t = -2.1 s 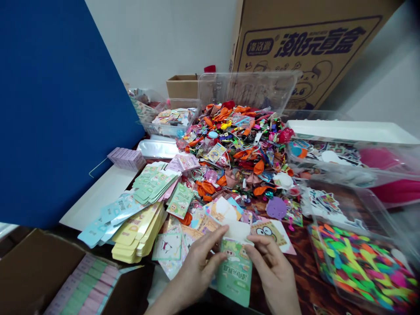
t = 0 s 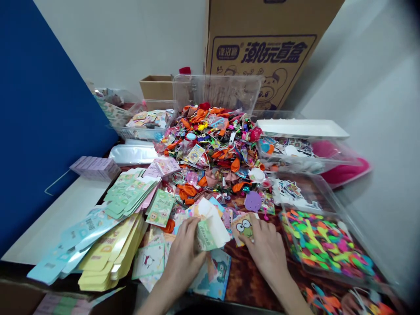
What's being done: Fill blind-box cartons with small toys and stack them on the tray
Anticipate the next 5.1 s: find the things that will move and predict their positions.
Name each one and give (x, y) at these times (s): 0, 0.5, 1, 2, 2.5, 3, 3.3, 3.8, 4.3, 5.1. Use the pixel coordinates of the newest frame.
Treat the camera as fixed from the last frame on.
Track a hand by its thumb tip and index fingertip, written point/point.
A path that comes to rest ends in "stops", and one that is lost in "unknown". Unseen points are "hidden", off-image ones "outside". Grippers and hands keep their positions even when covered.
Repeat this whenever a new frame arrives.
green blind-box carton: (206, 235) (209, 235) (208, 236) (205, 234) (204, 230) (202, 234) (205, 236) (205, 241) (208, 237) (208, 246)
frog picture card: (244, 228) (231, 224) hidden hidden hidden hidden hidden hidden hidden hidden
purple scalloped disc: (253, 201) (253, 201) (252, 201) (224, 219) (214, 226) (205, 232) (209, 234) (207, 239) hidden hidden
small wrapped trinket: hidden hidden hidden hidden hidden hidden hidden (257, 200) (279, 201) hidden
left hand: (200, 251)/(202, 220) (200, 252)/(203, 218) (202, 254)/(205, 219) (199, 251)/(201, 219) (198, 247)/(199, 216) (197, 251)/(202, 214) (202, 252)/(209, 218) (206, 256)/(210, 221) (210, 258)/(209, 218) (197, 264)/(205, 226)
right hand: (246, 231)/(247, 216) (245, 220)/(248, 210) (249, 201)/(250, 195) (228, 219)/(233, 211) unknown

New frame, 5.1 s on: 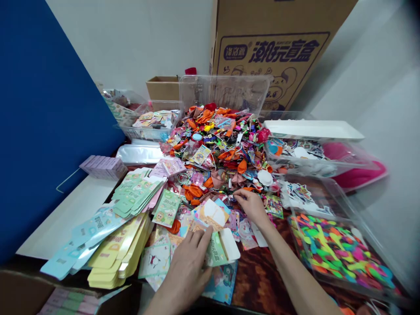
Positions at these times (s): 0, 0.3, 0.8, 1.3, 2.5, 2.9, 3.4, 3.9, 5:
green blind-box carton: (215, 249) (216, 248) (213, 241) (217, 238) (222, 246) (216, 247) (229, 250) (228, 251) (225, 251)
small shiny charm: hidden (233, 197) (247, 207) (227, 223) hidden hidden hidden hidden hidden
white die-cut sticker: hidden hidden hidden hidden hidden (354, 201) (373, 250) hidden (369, 237)
left hand: (204, 266)/(211, 228) (207, 266)/(212, 231) (206, 258)/(209, 225) (210, 254)/(215, 223) (217, 262)/(219, 227) (215, 258)/(214, 226) (223, 261)/(225, 228) (218, 263)/(223, 230) (216, 266)/(219, 231)
right hand: (231, 192)/(233, 196) (228, 195)/(229, 195) (241, 196)/(240, 203) (226, 226)/(219, 221) unknown

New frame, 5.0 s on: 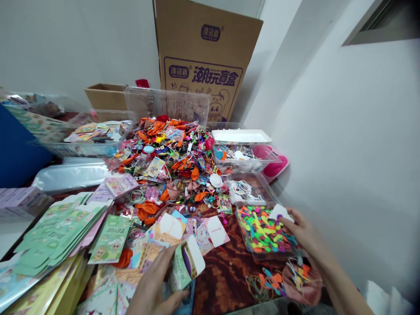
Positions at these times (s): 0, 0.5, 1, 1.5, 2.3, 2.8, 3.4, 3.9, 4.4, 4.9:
green blind-box carton: (182, 265) (184, 266) (185, 266) (189, 265) (187, 264) (186, 260) (186, 273) (182, 259) (195, 283) (186, 291)
white die-cut sticker: (280, 214) (274, 217) (284, 215) (271, 213) (196, 251) hidden hidden hidden hidden hidden
small neon yellow balloon: hidden hidden (280, 218) (270, 216) (194, 260) hidden hidden hidden hidden hidden
left hand: (173, 286)/(176, 246) (175, 288)/(178, 246) (175, 289)/(178, 246) (182, 290)/(184, 246) (176, 283)/(182, 246) (182, 279)/(178, 242) (181, 292)/(185, 244) (180, 281)/(176, 245) (184, 283)/(179, 244) (178, 286)/(177, 263)
right hand: (278, 218)/(279, 214) (269, 224)/(270, 223) (276, 219)/(278, 217) (265, 218)/(268, 217) (194, 260)/(192, 268) (261, 226)/(263, 229) (263, 224)/(263, 225) (199, 254)/(195, 254) (201, 253)/(199, 245) (189, 265)/(184, 263)

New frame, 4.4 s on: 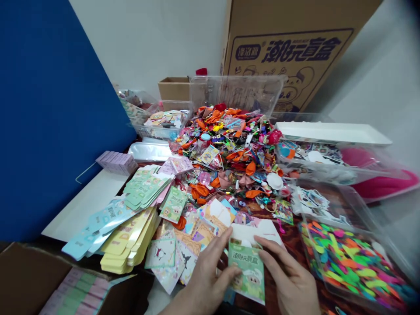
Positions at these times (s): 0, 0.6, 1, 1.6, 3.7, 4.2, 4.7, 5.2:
green blind-box carton: (246, 272) (236, 274) (236, 281) (231, 281) (184, 217) stops
green blind-box carton: (143, 187) (143, 187) (143, 187) (143, 187) (149, 185) (216, 246) (228, 277) (227, 264)
left hand: (237, 267)/(233, 230) (229, 266)/(230, 246) (230, 273)/(232, 245) (225, 256)/(230, 246) (162, 196)/(148, 178) (225, 275)/(208, 223) (243, 310)/(243, 285) (223, 249)/(241, 249)
right hand: (259, 249)/(254, 239) (246, 254)/(238, 249) (240, 249)/(244, 257) (238, 252)/(239, 263) (235, 246)/(227, 236) (225, 242)/(228, 247) (234, 256)/(229, 272) (235, 246)/(228, 228)

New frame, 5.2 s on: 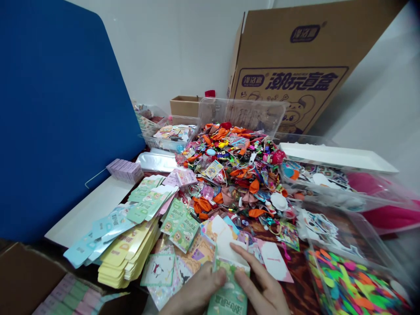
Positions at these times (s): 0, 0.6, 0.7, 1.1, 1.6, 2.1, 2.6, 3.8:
green blind-box carton: (228, 287) (238, 292) (237, 293) (233, 300) (230, 298) (228, 303) (225, 301) (211, 261)
left hand: (224, 271)/(243, 274) (229, 281)/(226, 247) (228, 284)/(229, 253) (223, 292)/(226, 269) (223, 288)/(225, 246) (225, 297)/(230, 253) (223, 288)/(227, 255) (223, 278)/(212, 238)
right hand: (236, 269)/(230, 248) (245, 265)/(250, 255) (246, 268)/(248, 256) (244, 270)/(245, 266) (238, 272)/(233, 271) (237, 269)/(240, 280) (236, 283)/(230, 277) (247, 227)/(241, 229)

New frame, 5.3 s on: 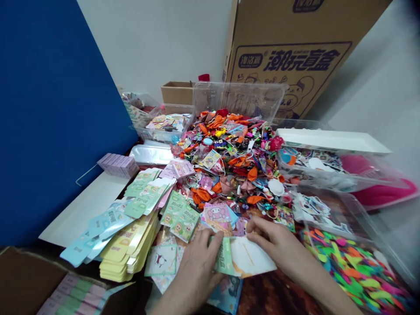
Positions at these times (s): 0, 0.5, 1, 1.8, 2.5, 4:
green blind-box carton: (223, 256) (221, 257) (222, 257) (215, 253) (218, 256) (222, 260)
clear-wrapped dark trinket: hidden hidden hidden (255, 209) (286, 220) hidden
left hand: (217, 272)/(224, 234) (217, 273)/(223, 235) (230, 289)/(225, 239) (224, 283)/(217, 234) (227, 277)/(221, 233) (229, 291)/(218, 237)
right hand: (246, 233)/(249, 242) (242, 227)/(242, 228) (240, 227)/(240, 228) (248, 208)/(249, 212) (292, 208)/(292, 215) (270, 222)/(273, 219)

